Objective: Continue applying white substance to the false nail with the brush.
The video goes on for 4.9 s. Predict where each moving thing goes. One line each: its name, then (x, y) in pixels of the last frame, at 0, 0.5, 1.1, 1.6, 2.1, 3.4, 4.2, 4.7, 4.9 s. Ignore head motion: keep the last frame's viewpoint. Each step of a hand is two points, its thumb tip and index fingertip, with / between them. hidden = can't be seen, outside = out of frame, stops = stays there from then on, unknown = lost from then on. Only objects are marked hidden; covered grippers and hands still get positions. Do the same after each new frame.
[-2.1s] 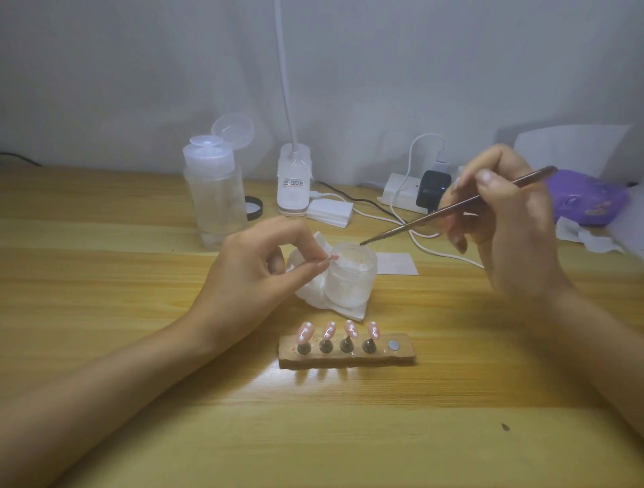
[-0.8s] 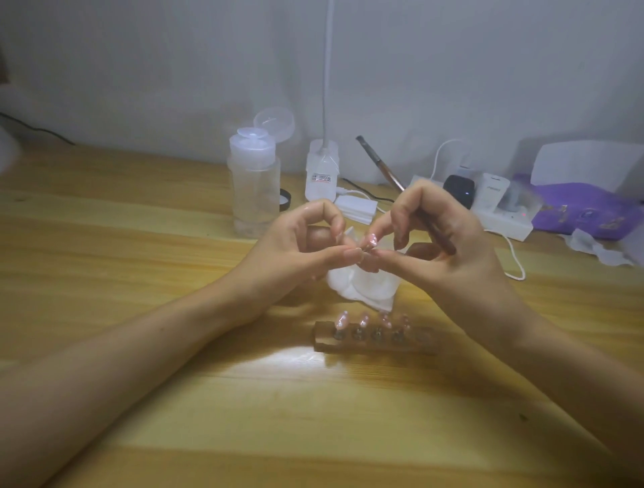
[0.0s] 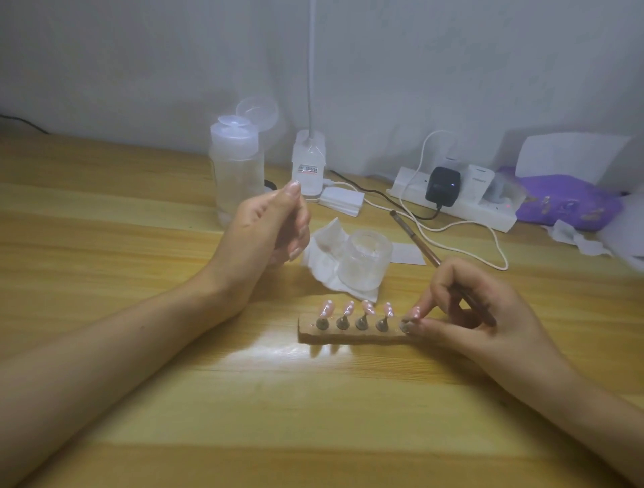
thin brown nail brush: (439, 264) (432, 253) (413, 257) (404, 262) (408, 250) (457, 194) (426, 221) stops
pink false nail on a metal peg: (386, 317) (386, 317) (387, 316) (384, 322) (383, 313) (333, 192) (349, 233) (349, 239) (350, 240)
left hand: (297, 182)/(300, 231) (295, 184)/(299, 230) (302, 183)/(301, 231) (309, 188)/(309, 232) (308, 190)/(309, 232) (333, 202)/(337, 200) (345, 237)/(344, 238) (343, 243)/(337, 245) (345, 244)/(339, 245)
right hand: (407, 324)/(448, 311) (391, 327)/(440, 300) (383, 320)/(415, 313) (388, 319)/(411, 315) (386, 311)/(402, 307) (457, 151)/(434, 193) (433, 187)/(440, 217) (449, 200)/(451, 220) (453, 194)/(449, 217)

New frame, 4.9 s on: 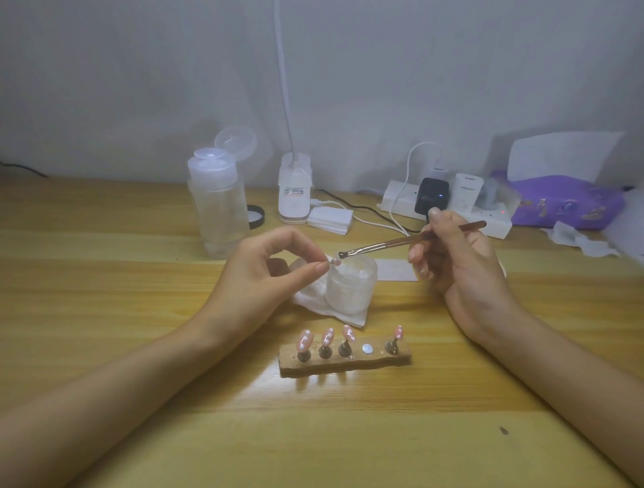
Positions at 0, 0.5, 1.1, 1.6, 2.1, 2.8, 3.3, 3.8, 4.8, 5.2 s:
thin brown nail brush: (413, 239) (411, 243) (412, 243) (408, 243) (415, 238) (408, 243) (415, 240) (434, 232) (422, 237) (409, 244)
right hand: (434, 208)/(433, 232) (427, 210)/(432, 234) (428, 208)/(432, 235) (429, 207)/(433, 235) (434, 207)/(436, 232) (429, 208)/(432, 235) (432, 209)/(440, 234) (435, 196)/(448, 228) (438, 208)/(443, 230) (424, 213)/(433, 237)

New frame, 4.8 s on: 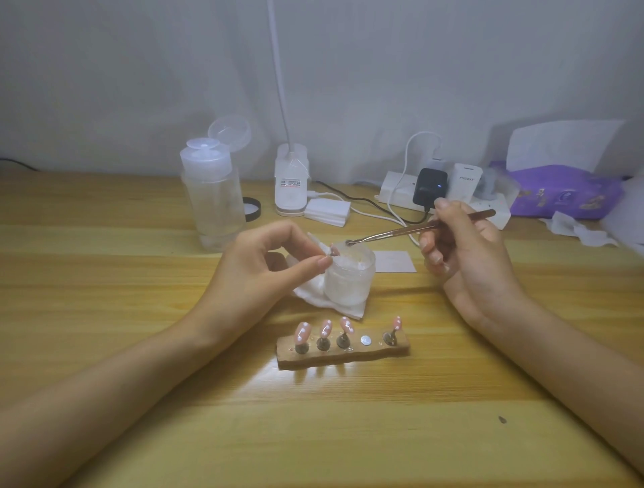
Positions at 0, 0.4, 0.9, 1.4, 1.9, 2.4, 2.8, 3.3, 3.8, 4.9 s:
thin brown nail brush: (421, 227) (407, 235) (414, 230) (410, 236) (420, 228) (410, 234) (412, 236) (413, 233) (414, 237) (419, 236)
right hand: (437, 198)/(441, 220) (422, 203)/(432, 228) (431, 201)/(438, 225) (424, 205)/(432, 228) (435, 199)/(440, 224) (425, 202)/(433, 227) (427, 203)/(432, 228) (430, 200)/(435, 227) (429, 205)/(435, 229) (431, 200)/(440, 230)

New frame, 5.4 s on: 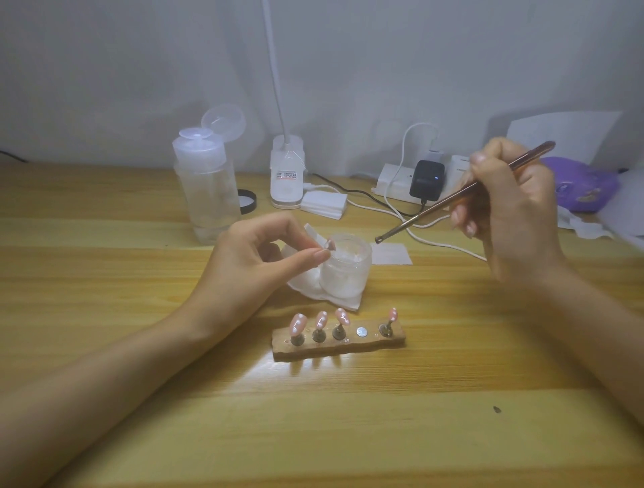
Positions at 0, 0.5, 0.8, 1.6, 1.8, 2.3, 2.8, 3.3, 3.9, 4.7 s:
thin brown nail brush: (465, 192) (411, 223) (417, 225) (417, 220) (414, 229) (418, 217) (409, 225) (412, 223) (411, 228) (442, 213)
right hand: (471, 149)/(479, 179) (429, 192)/(433, 217) (433, 193)/(442, 218) (433, 191)/(440, 216) (427, 195)/(434, 221) (434, 188)/(441, 213) (424, 194)/(430, 218) (430, 191)/(435, 216) (424, 196)/(430, 221) (454, 172)/(459, 201)

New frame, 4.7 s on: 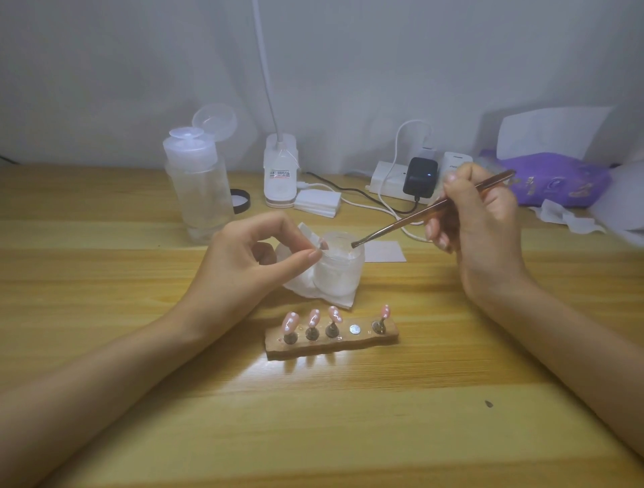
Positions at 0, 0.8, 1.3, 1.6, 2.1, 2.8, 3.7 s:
thin brown nail brush: (434, 209) (455, 212) (411, 168) (350, 172) (353, 170) (383, 252) (411, 232)
pink false nail on a metal peg: (382, 319) (382, 319) (382, 319) (382, 319) (382, 319) hidden (396, 305)
pink false nail on a metal peg: (323, 247) (321, 246) (306, 229) (299, 230) (314, 246) (347, 321) (366, 308)
wooden false nail holder: (331, 338) (331, 338) (331, 338) (331, 338) (331, 338) (331, 338) (345, 325)
left hand: (318, 257)/(304, 262) (320, 257)/(304, 264) (306, 238)/(307, 236) (304, 238)/(280, 234) (301, 218)/(288, 242) (245, 185)/(271, 233) (244, 184)/(273, 232)
right hand: (445, 169)/(449, 197) (461, 194)/(463, 190) (406, 155)/(373, 149) (298, 237)/(341, 208) (305, 251)/(347, 223) (351, 323)/(375, 298) (382, 322)/(416, 284)

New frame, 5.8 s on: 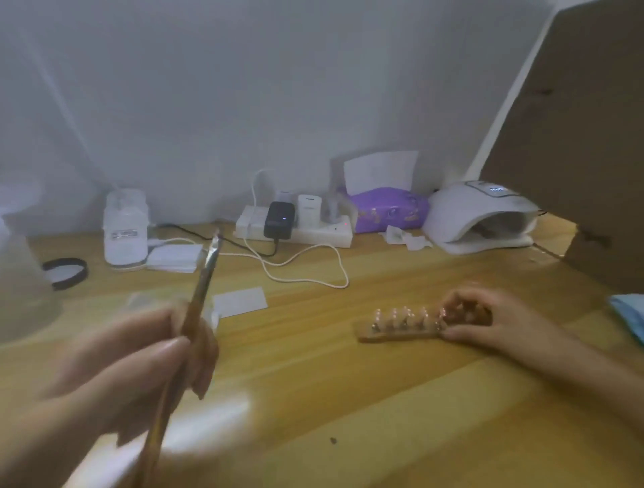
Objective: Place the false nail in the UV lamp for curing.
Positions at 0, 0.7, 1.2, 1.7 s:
pink false nail on a metal peg: (441, 319) (470, 270) stops
pink false nail on a metal peg: (423, 319) (459, 253) stops
wooden false nail holder: (404, 330) (446, 257) stops
wooden false nail holder: hidden (481, 231) (480, 234) (542, 257)
right hand: (439, 339)/(438, 322) (484, 237)/(473, 235) (482, 245)/(474, 240) (524, 281)/(526, 279)

